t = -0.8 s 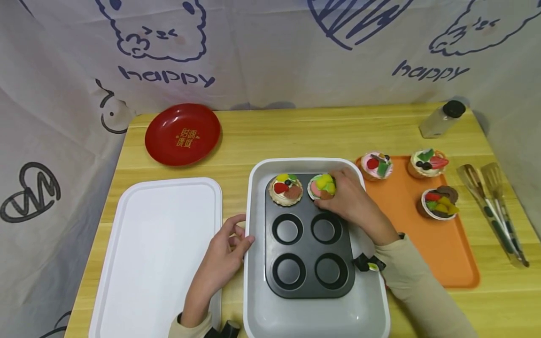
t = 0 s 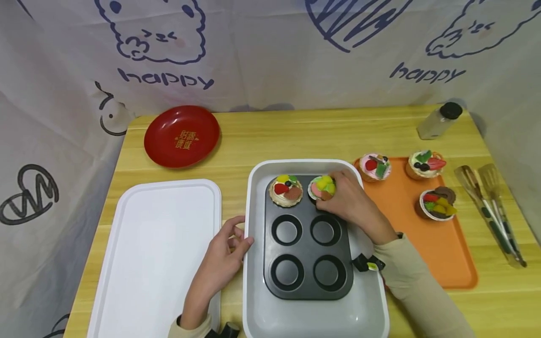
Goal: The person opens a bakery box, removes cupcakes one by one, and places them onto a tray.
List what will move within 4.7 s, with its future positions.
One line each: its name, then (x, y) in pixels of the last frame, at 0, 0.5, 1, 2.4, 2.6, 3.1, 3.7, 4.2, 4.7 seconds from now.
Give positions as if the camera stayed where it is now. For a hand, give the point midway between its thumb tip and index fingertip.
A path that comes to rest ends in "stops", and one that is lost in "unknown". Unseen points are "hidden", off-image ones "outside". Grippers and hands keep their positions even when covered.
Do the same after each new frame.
cupcake with yellow, green and pink toppings: (322, 188) (323, 186) (329, 186) (394, 193) (391, 195) (389, 203) (387, 206) stops
right hand: (320, 188) (321, 184) (325, 183) (383, 192) (380, 195) (380, 201) (377, 205) stops

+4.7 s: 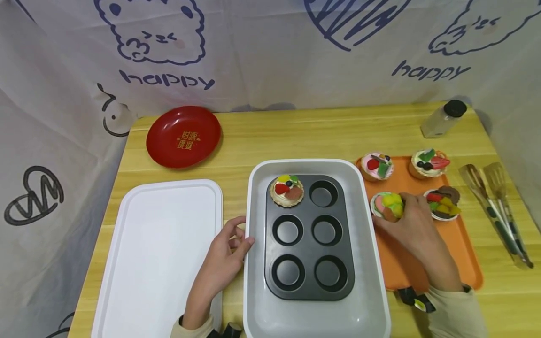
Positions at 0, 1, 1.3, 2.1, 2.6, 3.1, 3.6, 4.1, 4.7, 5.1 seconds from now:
cream cupcake with strawberry and yellow fruit: (287, 191) (287, 191) (287, 191) (287, 191) (286, 189) (284, 189) (284, 188) (285, 187) (289, 182) (305, 183)
right hand: (380, 205) (361, 183) (342, 178) (293, 183) (284, 188) (286, 188) (287, 190) (286, 188) (288, 184) (302, 182)

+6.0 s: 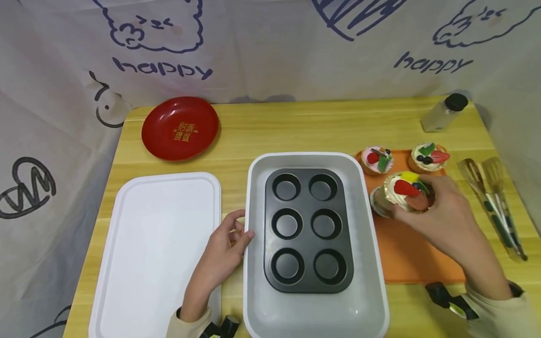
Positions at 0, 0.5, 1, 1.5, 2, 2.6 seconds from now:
cream cupcake with strawberry and yellow fruit: (407, 194) (445, 219) (459, 232) (450, 236) (447, 236) hidden
right hand: (396, 191) (433, 216) (444, 231) (435, 235) (434, 234) unknown

